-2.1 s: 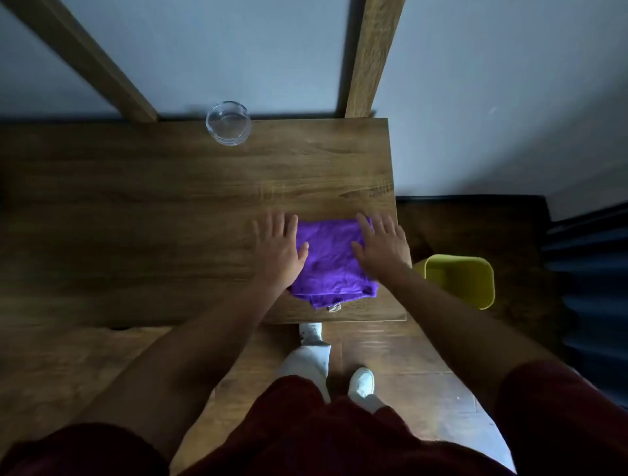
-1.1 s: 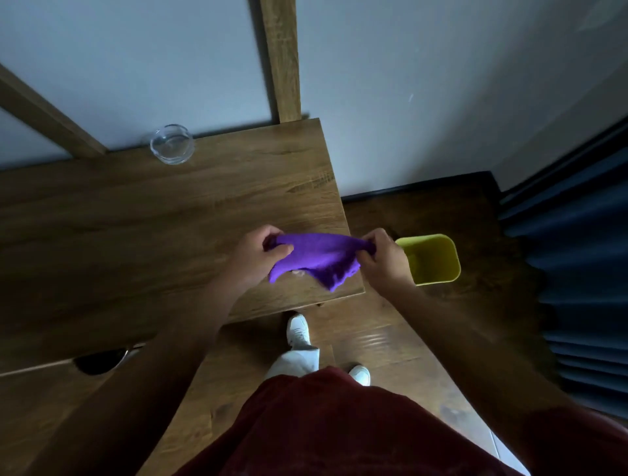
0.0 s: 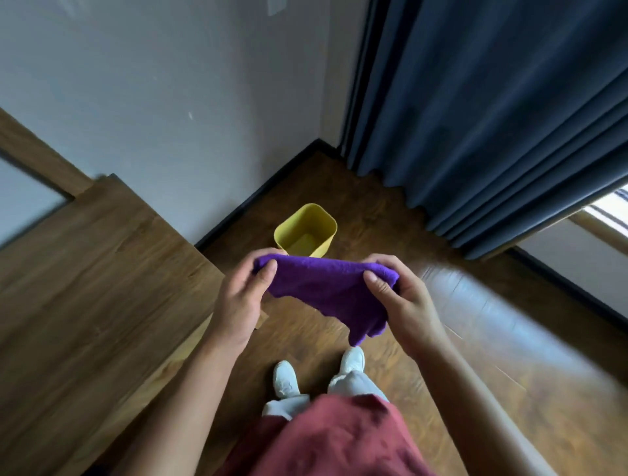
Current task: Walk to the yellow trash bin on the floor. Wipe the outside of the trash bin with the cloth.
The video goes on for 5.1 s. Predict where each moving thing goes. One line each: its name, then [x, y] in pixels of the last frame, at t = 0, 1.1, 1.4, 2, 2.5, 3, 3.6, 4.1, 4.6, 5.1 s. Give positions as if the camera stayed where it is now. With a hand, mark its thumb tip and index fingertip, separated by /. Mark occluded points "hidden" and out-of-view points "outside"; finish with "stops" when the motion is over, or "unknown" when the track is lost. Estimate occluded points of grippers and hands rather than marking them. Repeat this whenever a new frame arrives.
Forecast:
purple cloth: [329, 288] [401, 230] [382, 228] [361, 259] [364, 253] [367, 256] [367, 272] [370, 271] [367, 259] [341, 246]
yellow trash bin: [306, 233] [306, 233] [306, 233] [306, 233] [306, 233] [306, 233] [308, 237] [328, 263] [330, 261] [337, 266]
left hand: [272, 260]/[280, 251] [370, 216]/[379, 209] [358, 215]/[363, 211] [347, 247]/[352, 245] [348, 244]/[353, 243] [331, 238]/[334, 230] [316, 250]/[321, 238] [315, 252]/[316, 242] [324, 248]/[323, 235] [327, 250]/[327, 243]
right hand: [365, 270]/[361, 265] [427, 221]/[424, 212] [404, 221]/[402, 212] [377, 260]/[375, 254] [371, 249]/[374, 246] [368, 242]/[368, 238] [366, 259]/[366, 256] [372, 259]/[372, 256] [371, 243]/[373, 240] [332, 241]/[329, 233]

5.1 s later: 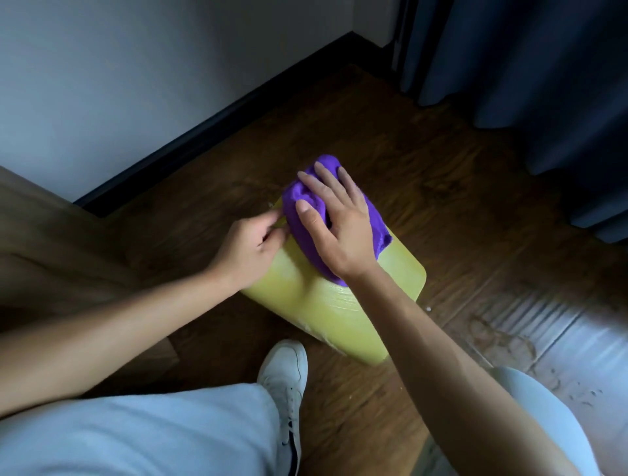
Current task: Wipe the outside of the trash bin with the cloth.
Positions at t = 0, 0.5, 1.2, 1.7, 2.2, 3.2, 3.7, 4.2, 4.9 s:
purple cloth: [329, 221] [385, 271] [338, 236] [394, 283] [394, 263] [383, 348] [399, 279] [454, 271] [440, 268]
yellow trash bin: [329, 280] [321, 264] [331, 252] [323, 245] [322, 245] [337, 238] [308, 247] [337, 232] [331, 264]
left hand: [288, 227]/[297, 211] [276, 232]/[278, 205] [286, 221]/[291, 197] [277, 215]/[285, 194] [283, 213]/[292, 193] [307, 232]/[303, 187] [294, 207]/[305, 173] [328, 192]/[338, 149] [331, 225]/[355, 170]
right hand: [303, 201]/[302, 178] [384, 245]/[396, 230] [322, 220]/[335, 199] [380, 272]/[399, 261] [402, 249]/[415, 231] [416, 321]/[421, 325] [408, 250]/[420, 237] [483, 229]/[484, 221] [468, 225]/[464, 215]

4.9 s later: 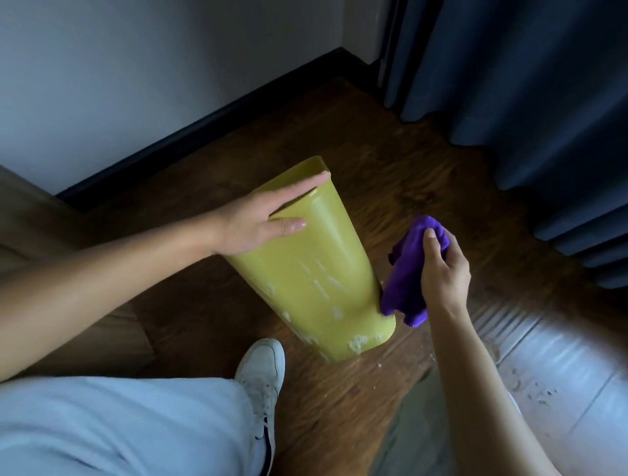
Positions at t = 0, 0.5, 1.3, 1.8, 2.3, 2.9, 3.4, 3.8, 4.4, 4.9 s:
purple cloth: [410, 270] [332, 213] [391, 292] [327, 232] [389, 279] [398, 299] [313, 222] [383, 300] [380, 343] [398, 311]
yellow trash bin: [309, 263] [310, 255] [312, 237] [309, 247] [313, 237] [306, 230] [307, 227] [314, 224] [314, 227] [313, 233]
left hand: [308, 223]/[332, 174] [304, 181]/[311, 151] [299, 160]/[303, 133] [295, 179]/[307, 159] [287, 172]/[296, 138] [272, 157]/[288, 142] [295, 176]/[307, 149] [295, 171]/[300, 137] [287, 178]/[291, 168] [302, 235]/[305, 188]
right hand: [435, 230]/[433, 222] [321, 182]/[335, 160] [414, 258]/[424, 257] [324, 208]/[337, 190] [380, 268]/[403, 261] [413, 272]/[434, 264] [303, 215]/[321, 190] [397, 275]/[412, 270] [392, 305]/[398, 309] [408, 274]/[426, 258]

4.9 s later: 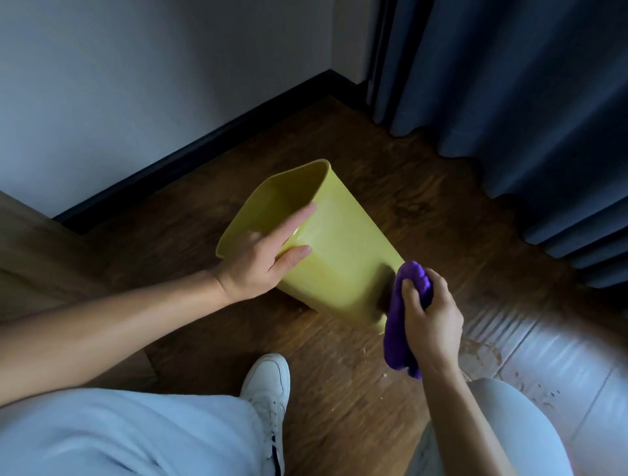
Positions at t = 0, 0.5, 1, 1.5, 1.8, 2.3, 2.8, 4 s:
purple cloth: [402, 319] [413, 318] [416, 320] [402, 305] [359, 219] [372, 283] [388, 307] [361, 316]
yellow trash bin: [319, 245] [320, 260] [327, 255] [307, 270] [305, 267] [303, 258] [308, 261] [309, 249]
left hand: [309, 248]/[310, 203] [330, 187]/[337, 185] [306, 223]/[320, 197] [309, 228]/[327, 197] [310, 222]/[325, 191] [300, 206]/[311, 179] [305, 222]/[319, 193] [290, 197]/[295, 173]
right hand: [410, 282]/[426, 266] [427, 281]/[440, 265] [432, 282]/[446, 268] [416, 270]/[428, 253] [371, 192]/[381, 171] [390, 254]/[402, 250] [417, 281]/[426, 276] [380, 295]/[388, 293]

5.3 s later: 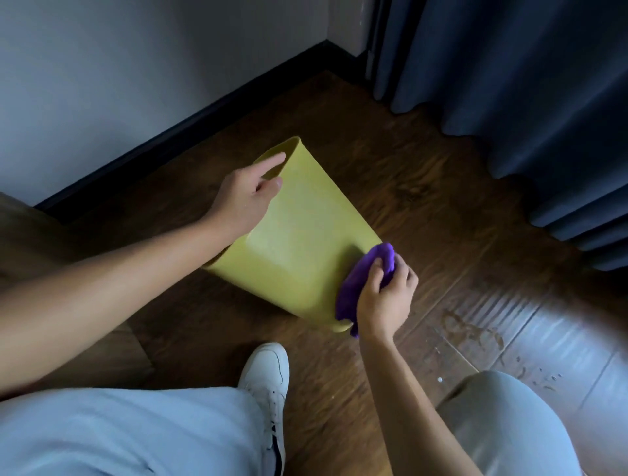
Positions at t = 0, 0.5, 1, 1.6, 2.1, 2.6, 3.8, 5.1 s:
purple cloth: [361, 285] [305, 261] [350, 313] [402, 288] [408, 293] [412, 284] [404, 282] [407, 282]
yellow trash bin: [296, 238] [302, 229] [308, 228] [303, 235] [314, 237] [325, 238] [347, 222] [312, 238]
left hand: [279, 180]/[282, 154] [282, 194]/[293, 177] [282, 196]/[291, 177] [263, 274]/[276, 222] [306, 227]/[327, 183] [316, 184]/[319, 177] [270, 205]/[282, 194] [304, 198]/[323, 160]
right hand: [383, 264]/[393, 255] [296, 260]/[312, 239] [360, 298]/[374, 292] [414, 250]/[424, 240] [424, 255]/[429, 247] [434, 245]/[433, 240] [423, 244]/[423, 240] [427, 243]/[425, 242]

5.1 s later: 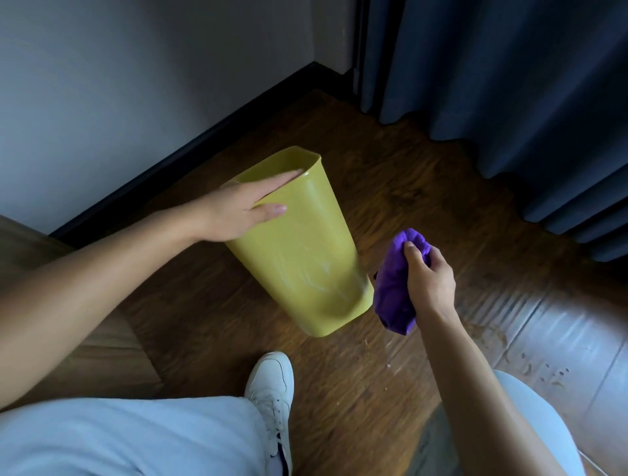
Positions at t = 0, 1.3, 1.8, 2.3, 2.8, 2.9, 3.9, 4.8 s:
purple cloth: [397, 282] [401, 282] [327, 198] [310, 209] [367, 278] [376, 298] [313, 226] [394, 291]
yellow trash bin: [299, 243] [300, 254] [299, 256] [288, 249] [290, 248] [291, 248] [288, 238] [283, 238]
left hand: [288, 206]/[304, 170] [273, 199]/[289, 164] [274, 196]/[284, 164] [262, 190]/[269, 163] [259, 189]/[268, 166] [261, 190]/[270, 167] [256, 175]/[264, 155] [229, 179]/[235, 162]
right hand: [413, 242]/[412, 241] [416, 240]/[409, 244] [327, 147]/[332, 139] [296, 196]/[314, 178] [380, 255]/[381, 257] [392, 268]/[389, 275] [297, 210]/[314, 192] [403, 258]/[409, 262]

